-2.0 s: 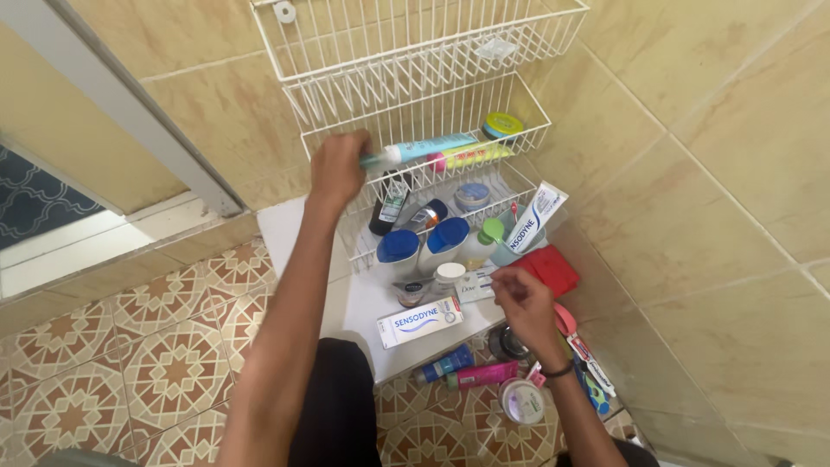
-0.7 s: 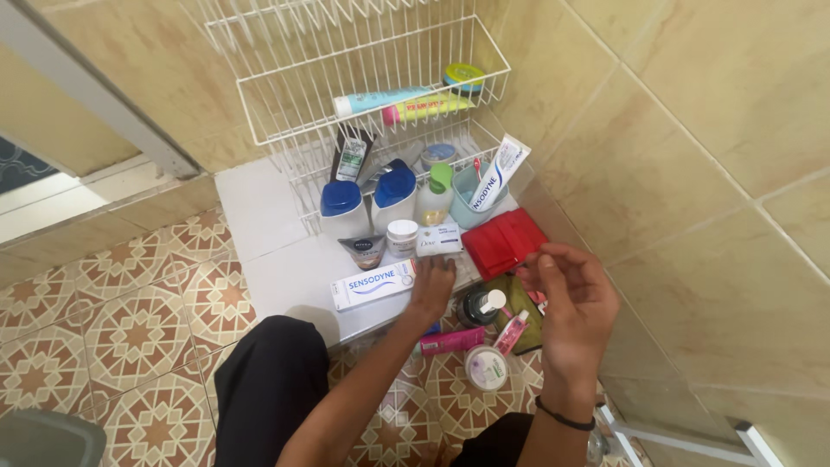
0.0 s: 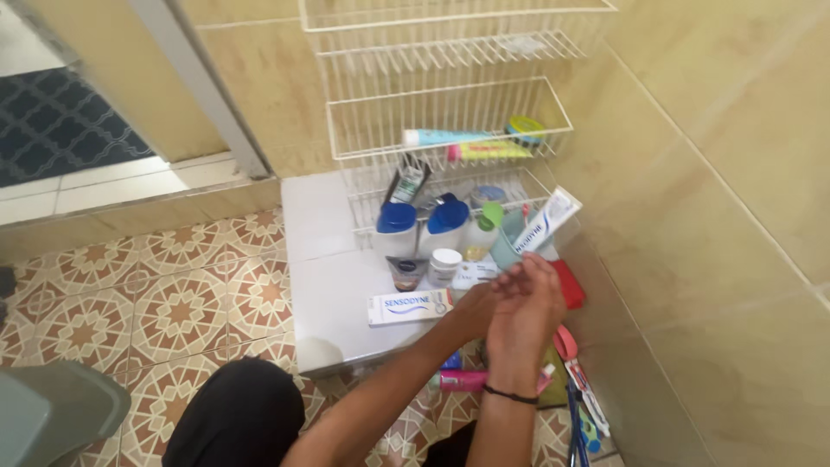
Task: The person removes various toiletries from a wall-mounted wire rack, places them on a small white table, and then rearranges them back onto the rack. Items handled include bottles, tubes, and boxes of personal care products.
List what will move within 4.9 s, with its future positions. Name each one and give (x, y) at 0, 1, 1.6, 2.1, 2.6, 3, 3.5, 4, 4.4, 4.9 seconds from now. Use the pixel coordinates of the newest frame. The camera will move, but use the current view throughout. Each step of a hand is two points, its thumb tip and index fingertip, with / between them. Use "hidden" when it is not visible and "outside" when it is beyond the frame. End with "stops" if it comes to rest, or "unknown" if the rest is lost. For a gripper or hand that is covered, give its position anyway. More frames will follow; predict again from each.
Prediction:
light blue tube with white cap: (445, 137) (433, 128) (477, 128) (429, 103) (451, 178) (469, 233) (375, 273) (377, 261) (366, 275) (378, 271)
left hand: (513, 312)/(526, 301) (368, 117)/(369, 113) (360, 118)/(368, 111) (376, 122)/(384, 119) (412, 155)/(430, 137) (454, 214)/(462, 200) (381, 263)/(382, 249) (372, 253)/(380, 241) (370, 260)/(393, 240) (380, 255)/(406, 238)
right hand: (532, 265)/(529, 257) (421, 131)/(441, 121) (414, 153)/(436, 132) (421, 129)/(436, 93) (473, 227)/(488, 199) (459, 272)/(472, 237) (482, 286)/(487, 261) (484, 252)/(486, 243) (469, 246)/(470, 237) (467, 247)/(468, 238)

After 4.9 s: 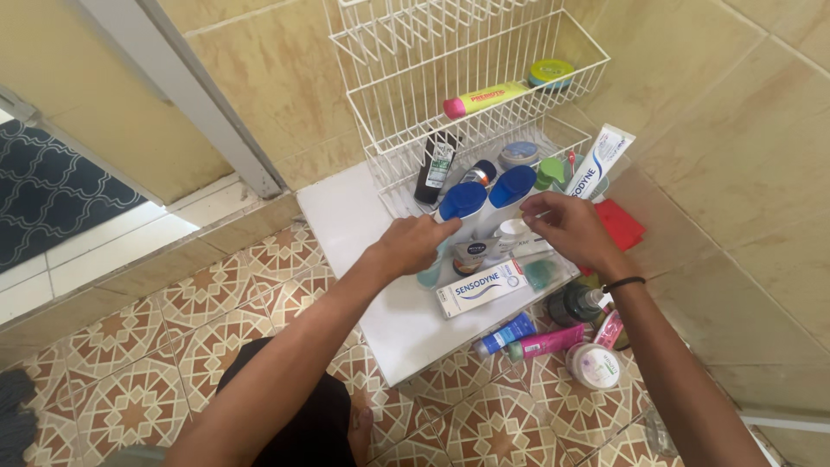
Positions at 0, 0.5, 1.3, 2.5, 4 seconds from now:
light blue tube with white cap: (432, 266) (442, 261) (441, 251) stops
black face wash tube: (437, 167) (437, 167) (437, 167) (442, 162) (399, 252)
left hand: (432, 249)/(455, 225) (439, 238)/(464, 226) (417, 205)/(412, 199) (440, 198)/(411, 173) (415, 274)/(396, 253)
right hand: (528, 220)/(525, 210) (529, 220)/(526, 209) (539, 210)/(532, 201) (552, 193)/(544, 184) (566, 196)/(560, 188)

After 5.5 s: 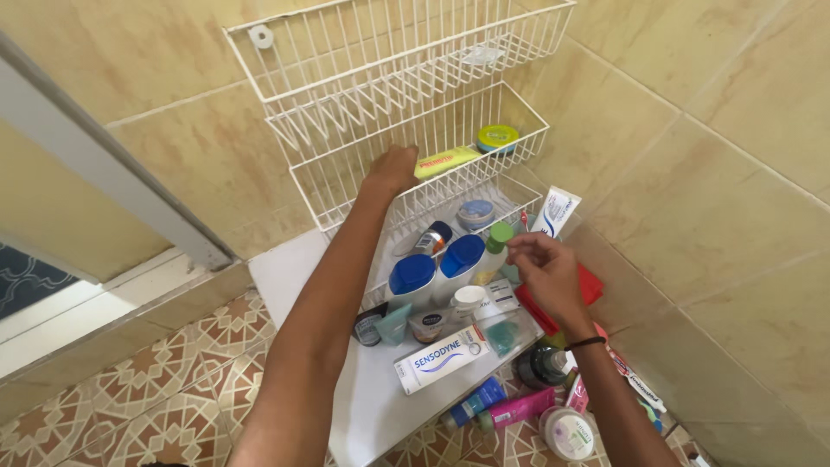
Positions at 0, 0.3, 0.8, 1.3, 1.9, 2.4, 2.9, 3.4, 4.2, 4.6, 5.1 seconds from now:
yellow tube with pink cap: (438, 163) (440, 166) (460, 150) (467, 284) (364, 375) (330, 327) (357, 314) (345, 319) stops
left hand: (414, 181)/(411, 162) (420, 186)/(413, 162) (429, 178)/(439, 154) (430, 339)/(433, 272) (359, 379)/(365, 357) (331, 318)/(337, 298) (348, 313)/(357, 292) (335, 322)/(352, 291) (366, 273)/(368, 235) (357, 274)/(375, 243) (357, 272)/(376, 244)
right hand: (518, 259)/(510, 246) (517, 255)/(510, 244) (517, 257)/(511, 241) (502, 262)/(496, 248) (384, 350)/(386, 340) (441, 291)/(444, 287) (445, 291)/(448, 287) (444, 290)/(447, 285) (523, 169)/(525, 153) (493, 142)/(500, 126) (479, 150)/(495, 125)

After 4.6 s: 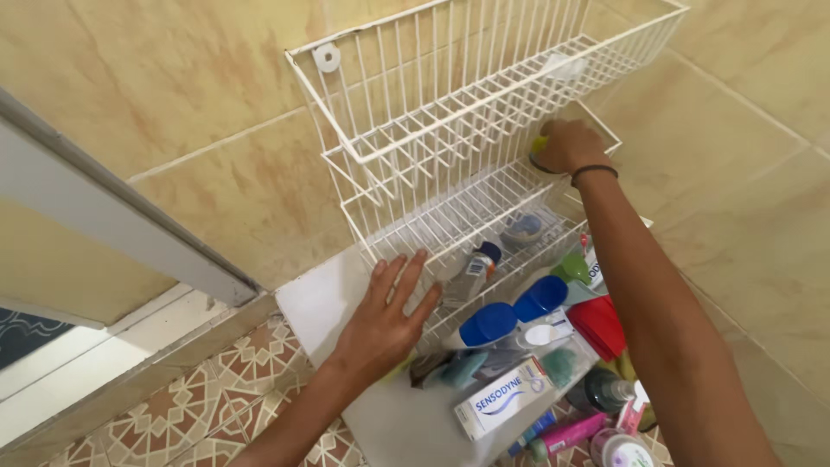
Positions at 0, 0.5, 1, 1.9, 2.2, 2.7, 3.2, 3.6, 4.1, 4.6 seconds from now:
round tin with lime-green lid: (545, 150) (541, 146) (590, 161) (479, 452) outside (399, 424) (402, 411) (393, 397) (389, 416) (389, 416)
left hand: (411, 319)/(434, 284) (412, 317)/(435, 285) (402, 315)/(439, 288) outside/(480, 415) outside/(444, 434) (383, 458)/(407, 395) (381, 434)/(411, 385) (397, 416)/(405, 407) (476, 446)/(485, 438) (380, 362)/(382, 348)
right hand: (538, 152)/(544, 133) (522, 161)/(537, 131) (567, 192)/(611, 118) (500, 452)/(472, 410) outside/(448, 436) outside outside outside (613, 376)/(599, 358) (568, 230)/(560, 220)

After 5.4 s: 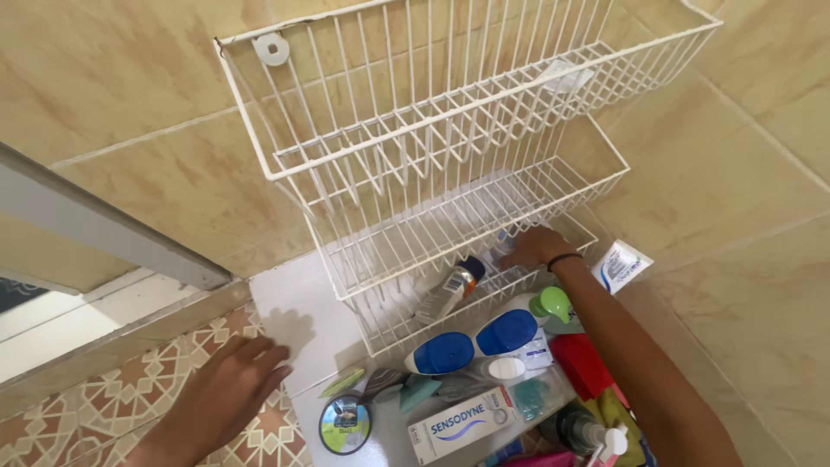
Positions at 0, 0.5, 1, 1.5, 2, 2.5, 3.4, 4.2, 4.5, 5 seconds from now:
round jar with pale blue label: (506, 246) (545, 236) (561, 374) outside (322, 452) (328, 435) (336, 432) stops
left hand: (284, 374)/(284, 353) (275, 404)/(280, 373) (361, 413)/(339, 408) outside/(382, 441) (320, 431)/(316, 435) (324, 411)/(318, 418) (329, 407)/(326, 409) (300, 389)/(291, 381) (297, 387)/(289, 379) (287, 382)/(287, 375)
right hand: (500, 267)/(521, 253) (540, 255)/(555, 230) (565, 406)/(552, 307) outside/(369, 447) (444, 449)/(428, 404) (457, 407)/(447, 379) (536, 323)/(532, 312) (523, 258)/(528, 252) (507, 272)/(520, 264) (496, 291)/(519, 273)

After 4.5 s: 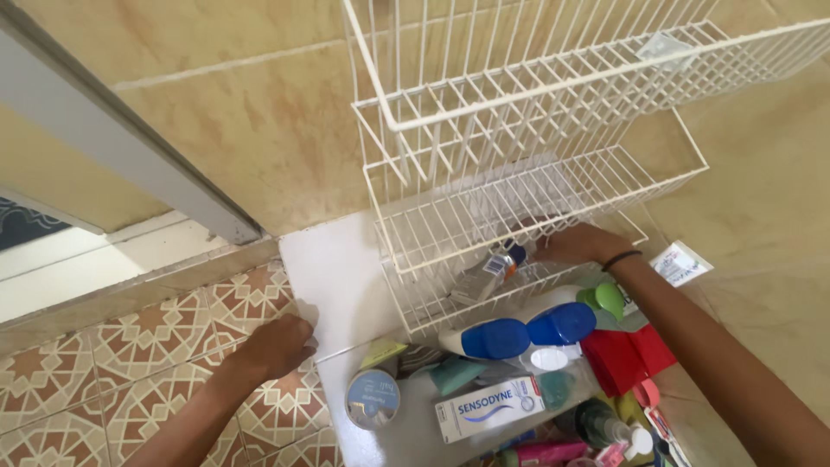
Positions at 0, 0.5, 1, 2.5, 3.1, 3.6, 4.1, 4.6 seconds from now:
roll-on deodorant with navy cap: (504, 262) (501, 265) (545, 243) (414, 441) hidden hidden (397, 407) (397, 407)
left hand: (310, 352)/(302, 343) (303, 347)/(302, 339) (305, 351)/(302, 342) (410, 431)/(412, 410) (405, 403)/(405, 401) (428, 430)/(435, 420) (428, 260)/(477, 229) (444, 253)/(460, 224)
right hand: (534, 260)/(546, 253) (521, 278)/(543, 262) (561, 258)/(559, 234) (542, 410)/(519, 372) (596, 386)/(577, 356) (650, 297)/(641, 285) (603, 241)/(598, 228) (570, 244)/(566, 250)

